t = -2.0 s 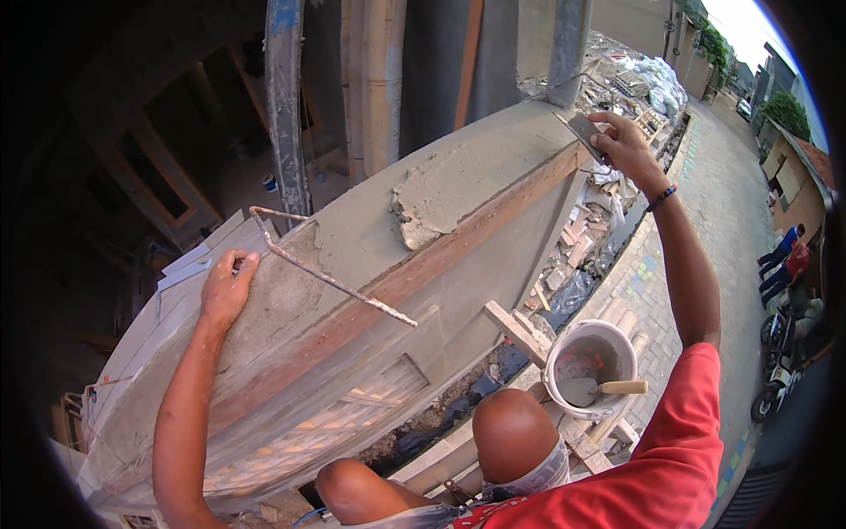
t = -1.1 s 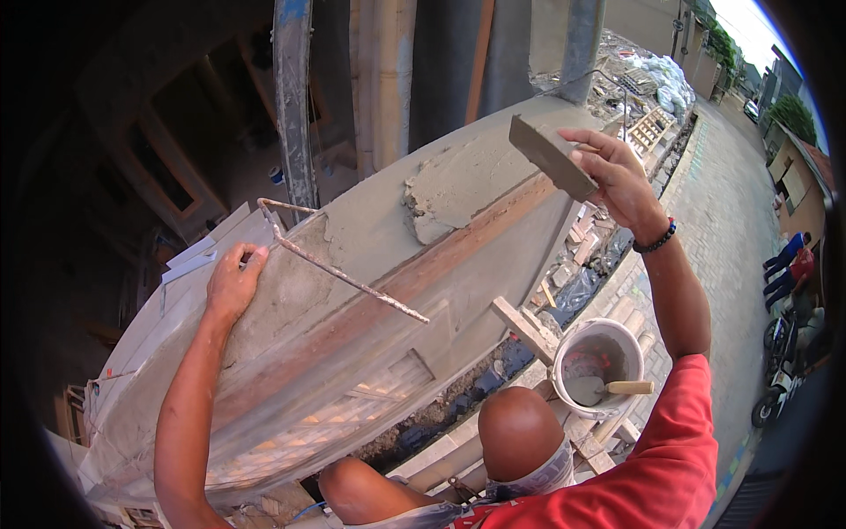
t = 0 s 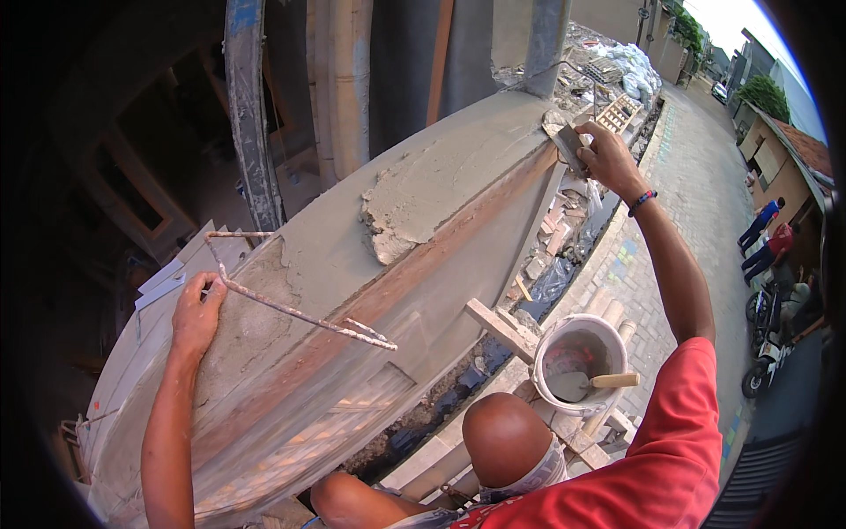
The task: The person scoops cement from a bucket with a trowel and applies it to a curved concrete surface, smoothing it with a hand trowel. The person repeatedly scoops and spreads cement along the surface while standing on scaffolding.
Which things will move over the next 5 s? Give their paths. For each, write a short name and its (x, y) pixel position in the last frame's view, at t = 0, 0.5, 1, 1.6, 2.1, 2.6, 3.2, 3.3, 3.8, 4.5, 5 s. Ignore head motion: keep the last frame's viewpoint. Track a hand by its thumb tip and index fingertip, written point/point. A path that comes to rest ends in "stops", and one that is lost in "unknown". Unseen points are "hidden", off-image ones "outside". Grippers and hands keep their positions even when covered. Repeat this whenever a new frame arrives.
rectangular hand trowel: (567, 144) (561, 123) (555, 137) (554, 111) (444, 180) (392, 185) (533, 102) (524, 99) (479, 130) (448, 145) (464, 172)
left hand: (222, 282)/(218, 282) (226, 280)/(221, 280) (225, 277)/(221, 281) (227, 280)/(223, 282) (237, 273)/(231, 278) (241, 273)/(233, 278) (239, 272)/(233, 278) (238, 273)/(231, 277) (238, 270)/(232, 277) (245, 264)/(237, 274) (243, 265)/(238, 274)
right hand: (585, 150)/(579, 131) (572, 116)/(571, 102) (578, 134)/(565, 120) (564, 110)/(560, 101) (472, 178)/(459, 158) (421, 183)/(394, 166) (547, 101)/(539, 87) (540, 99)/(536, 86) (495, 121)/(487, 109) (475, 139)/(454, 125) (487, 190)/(483, 146)

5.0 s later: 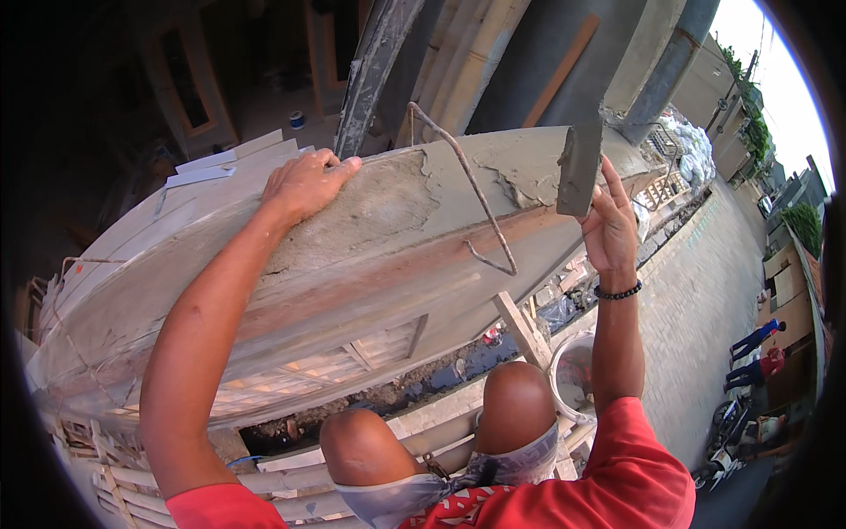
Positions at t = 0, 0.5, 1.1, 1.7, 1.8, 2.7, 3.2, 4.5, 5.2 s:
rectangular hand trowel: (579, 169) (494, 172) (474, 178) (543, 249) (567, 230) (591, 149) (523, 160) (621, 154) (647, 179)
left hand: (357, 162)/(332, 173) (357, 164)/(333, 173) (379, 126)/(361, 110) (369, 134)/(356, 132) (365, 139)/(349, 141) (346, 139)/(326, 148) (342, 149)/(326, 159) (332, 167)/(322, 168) (343, 162)/(325, 168)
right hand: (595, 188)/(596, 157) (503, 201)/(526, 147) (492, 205)/(494, 158) (567, 267)/(557, 235) (585, 254)/(579, 222) (597, 160)/(588, 132) (545, 178)/(529, 149) (630, 165)/(634, 142) (652, 182)/(653, 170)

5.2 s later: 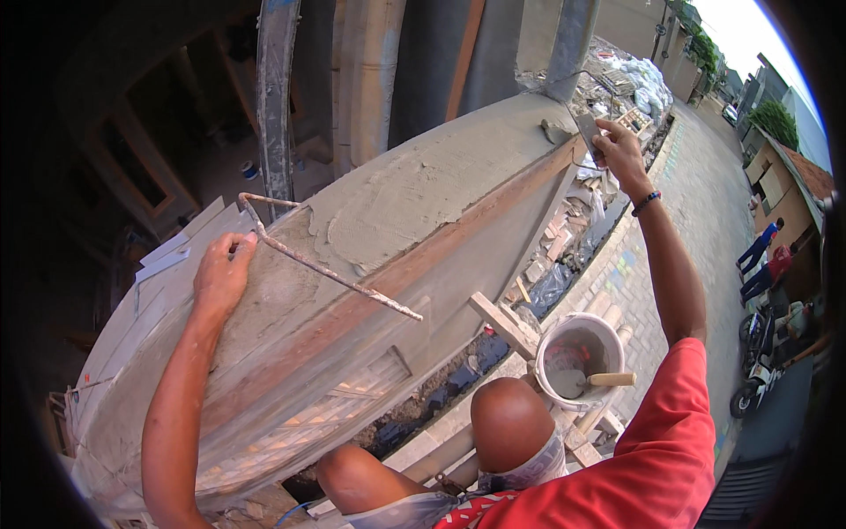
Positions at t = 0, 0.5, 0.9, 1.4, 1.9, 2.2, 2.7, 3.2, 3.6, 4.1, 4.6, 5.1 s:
rectangular hand trowel: (590, 136) (523, 139) (579, 172) (506, 132) (352, 219) (500, 157) (510, 197) (475, 209) (537, 180) (576, 120) (536, 133) (570, 129)
left hand: (252, 237)/(243, 244) (251, 228)/(242, 244) (250, 228)/(239, 252) (253, 226)/(240, 255) (255, 227)/(247, 249) (261, 225)/(251, 248) (261, 229)/(251, 248) (260, 231)/(246, 251) (257, 233)/(246, 249) (240, 261)/(234, 281) (247, 278)/(244, 299) (252, 285)/(247, 310)
right hand: (596, 137)/(594, 123) (542, 137)/(533, 120) (596, 169)/(585, 148) (518, 131)/(512, 116) (381, 203)/(366, 186) (524, 161)/(504, 141) (519, 223)/(525, 191) (473, 241)/(498, 210) (554, 205)/(541, 180) (590, 117)/(580, 110) (557, 141)/(547, 124) (582, 134)/(576, 120)

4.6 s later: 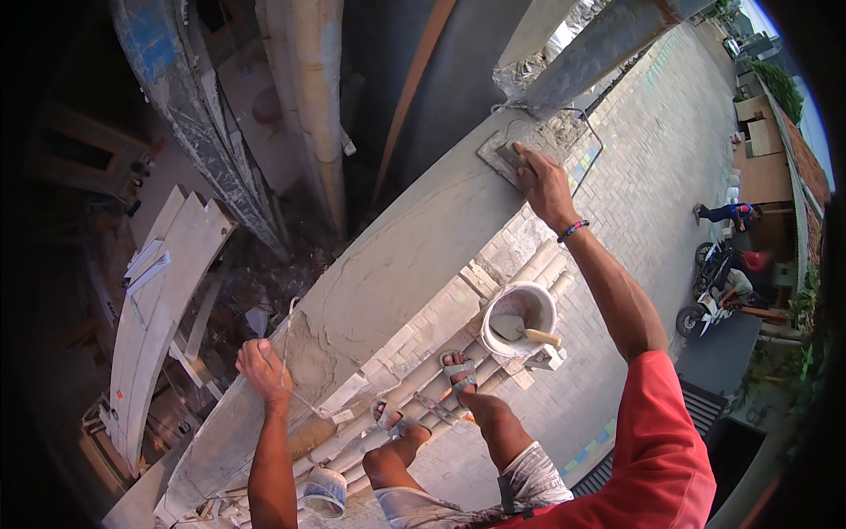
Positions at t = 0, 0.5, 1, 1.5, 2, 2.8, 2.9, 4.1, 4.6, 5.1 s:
rectangular hand trowel: (508, 157) (549, 141) (477, 208) (436, 240) (490, 161) (496, 210) (492, 213) (422, 257) (506, 184) (533, 138)
left hand: (265, 339)/(264, 345) (270, 343)/(269, 350) (272, 344)/(271, 351) (273, 344)/(273, 351) (276, 343)/(276, 348) (279, 339)/(281, 345) (279, 339)/(281, 345) (273, 341)/(273, 349) stops
right hand: (529, 172)/(523, 147) (560, 152)/(558, 130) (509, 215)/(503, 185) (462, 258)/(452, 226) (501, 174)/(500, 150) (502, 220)/(507, 197) (501, 219)/(506, 197) (450, 270)/(438, 241) (522, 201)/(524, 175) (547, 153)/(547, 133)

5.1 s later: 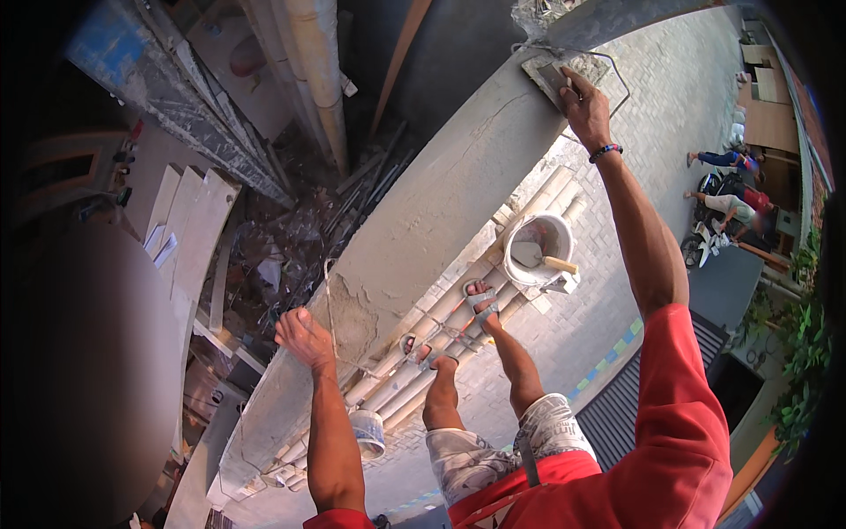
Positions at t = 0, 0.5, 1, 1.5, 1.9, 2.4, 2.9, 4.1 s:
rectangular hand trowel: (549, 78) (431, 228) (435, 162) (575, 94) (400, 293) (568, 108) (568, 87) (576, 85)
right hand: (564, 94)/(562, 73) (462, 239)/(447, 209) (465, 174)/(453, 147) (589, 101)/(590, 82) (426, 303)/(410, 280) (585, 115)/(587, 93) (583, 101)/(584, 81) (581, 92)/(594, 78)

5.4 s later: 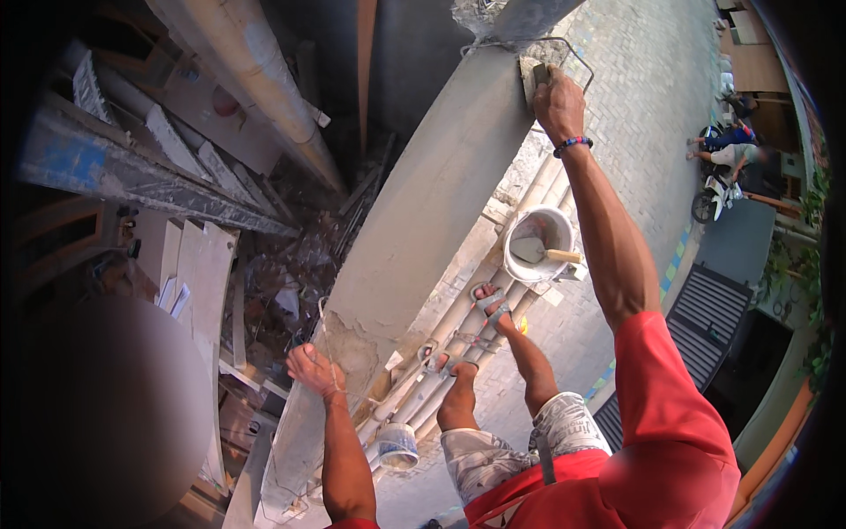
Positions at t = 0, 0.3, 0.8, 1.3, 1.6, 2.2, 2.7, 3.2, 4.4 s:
rectangular hand trowel: (534, 81) (468, 145) (562, 124) (546, 118) (552, 111) (545, 81) (410, 258) (508, 70) (434, 237)
right hand: (544, 85)/(546, 71) (492, 161)/(482, 128) (571, 134)/(573, 120) (548, 124)/(562, 120) (556, 123)/(564, 113) (559, 85)/(560, 66) (446, 276)/(420, 246) (528, 71)/(522, 53) (455, 243)/(444, 218)

